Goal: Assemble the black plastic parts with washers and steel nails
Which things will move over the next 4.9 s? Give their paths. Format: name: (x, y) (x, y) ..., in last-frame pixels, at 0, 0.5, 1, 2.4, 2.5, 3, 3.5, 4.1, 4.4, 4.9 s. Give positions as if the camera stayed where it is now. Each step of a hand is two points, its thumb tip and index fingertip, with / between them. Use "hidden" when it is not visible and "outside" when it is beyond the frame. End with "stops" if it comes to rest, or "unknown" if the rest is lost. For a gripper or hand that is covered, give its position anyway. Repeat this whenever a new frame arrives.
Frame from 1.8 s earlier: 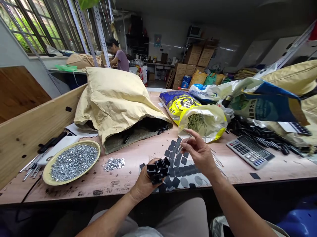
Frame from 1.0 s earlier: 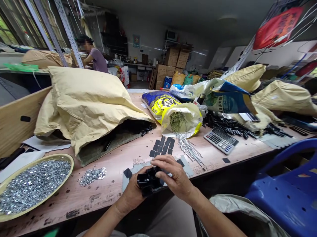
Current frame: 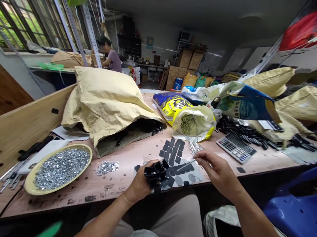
bunch of black plastic parts: (157, 172) (159, 175) (150, 169) (148, 165) (147, 167) (146, 158) (150, 162) (133, 146) (131, 147) (127, 150)
steel nail: (187, 164) (163, 165) hidden hidden hidden hidden hidden hidden hidden hidden
steel nail: hidden hidden hidden hidden (204, 152) (190, 146) (153, 160) hidden hidden hidden
left hand: (162, 181)/(163, 164) (166, 182)/(168, 168) (158, 177)/(156, 161) (158, 177)/(157, 165) (159, 176)/(157, 166) (158, 169)/(156, 160) (163, 173)/(159, 160) (149, 155)/(144, 147) (144, 153)/(139, 144) (139, 151)/(137, 145)
right hand: (199, 159)/(196, 158) (171, 167)/(164, 159) (198, 161)/(198, 163) (209, 153)/(208, 151) (208, 153)/(206, 153) (192, 143)/(198, 130) (157, 160)/(155, 151) (202, 144)/(200, 143) (201, 146)/(200, 147) (210, 147)/(207, 145)

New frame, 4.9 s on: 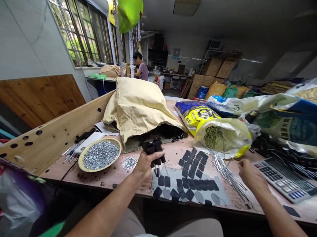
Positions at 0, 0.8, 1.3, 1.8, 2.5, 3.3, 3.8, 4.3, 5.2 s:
bunch of black plastic parts: (153, 149) (175, 165) (173, 163) (162, 152) (173, 155) (171, 156) (171, 156) hidden hidden
black plastic part with nail: hidden hidden hidden hidden hidden hidden hidden (163, 176) (165, 184)
steel nail: (238, 162) (180, 156) (173, 158) hidden hidden hidden hidden hidden hidden
left hand: (164, 152)/(162, 147) (181, 177)/(178, 165) (181, 175)/(179, 164) (171, 158)/(167, 138) (172, 160)/(174, 148) (135, 165)/(138, 159) (132, 172)/(136, 169) (138, 171)/(140, 174) (153, 174)/(151, 174)
right hand: (241, 166)/(238, 164) (186, 152)/(189, 138) (189, 169)/(185, 154) (214, 178)/(207, 170) (222, 191)/(214, 186) (153, 169)/(150, 165) (158, 156)/(157, 157) (172, 155)/(171, 157) (159, 183)/(155, 180)

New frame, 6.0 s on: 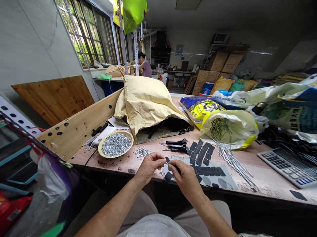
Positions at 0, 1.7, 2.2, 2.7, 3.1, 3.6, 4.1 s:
black plastic part with nail: hidden (173, 148) (173, 148) (170, 143) (167, 160) (171, 171) (172, 175)
left hand: (167, 161)/(165, 161) (146, 158)/(150, 158) (149, 158)/(150, 160) (149, 153)/(148, 154) (157, 154)/(156, 155) (164, 162)/(164, 162) (165, 161)/(165, 163)

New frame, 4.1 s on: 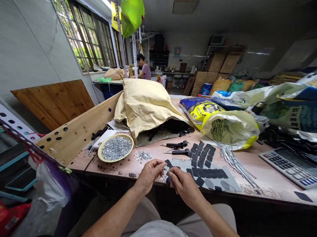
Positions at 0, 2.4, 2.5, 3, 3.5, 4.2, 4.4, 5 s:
black plastic part with nail: (173, 145) (173, 145) (173, 145) (171, 145) (168, 163) (171, 173) (173, 173) (175, 174)
left hand: (167, 164)/(166, 167) (151, 157)/(153, 160) (150, 157)/(153, 158) (149, 155)/(147, 155) (157, 156)/(154, 156) (163, 162)/(160, 161) (164, 163)/(162, 162) (166, 161)/(163, 163)
right hand: (169, 172)/(169, 181) (239, 207)/(237, 204) (212, 182)/(208, 180) (165, 144)/(165, 145) (163, 161)/(162, 162) (165, 167)/(166, 172) (167, 167)/(167, 172) (170, 167)/(169, 172)

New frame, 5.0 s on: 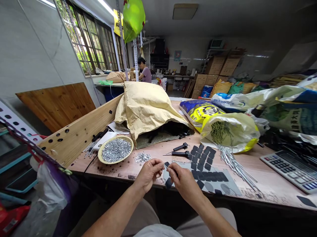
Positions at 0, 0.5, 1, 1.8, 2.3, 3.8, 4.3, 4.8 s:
black plastic part with nail: (180, 154) (180, 154) (180, 154) (180, 154) (180, 154) (180, 154) (179, 155) (170, 171)
left hand: (166, 163)/(162, 165) (161, 160)/(162, 165) (163, 162)/(164, 166) (166, 163)/(167, 167) (168, 167)/(166, 160) (143, 161)/(145, 164) (149, 161)/(148, 161) (156, 161)/(155, 162)
right hand: (169, 169)/(169, 174) (168, 171)/(168, 174) (167, 170)/(166, 176) (167, 169)/(167, 177) (175, 173)/(174, 179) unknown

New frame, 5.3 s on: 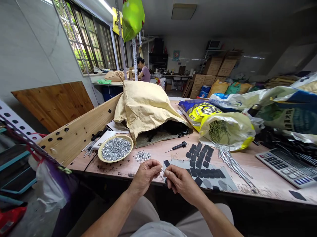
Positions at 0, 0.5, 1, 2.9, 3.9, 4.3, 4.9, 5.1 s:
black plastic part with nail: (179, 146) (179, 146) (179, 146) (179, 146) (175, 152) (168, 172) (168, 178) (168, 179)
left hand: (163, 167)/(161, 168) (165, 170)/(164, 165) (167, 168)/(166, 161) (142, 160)/(144, 162) (150, 158)/(150, 158) (157, 163)/(154, 164) (162, 168)/(162, 166) (163, 169)/(163, 164)

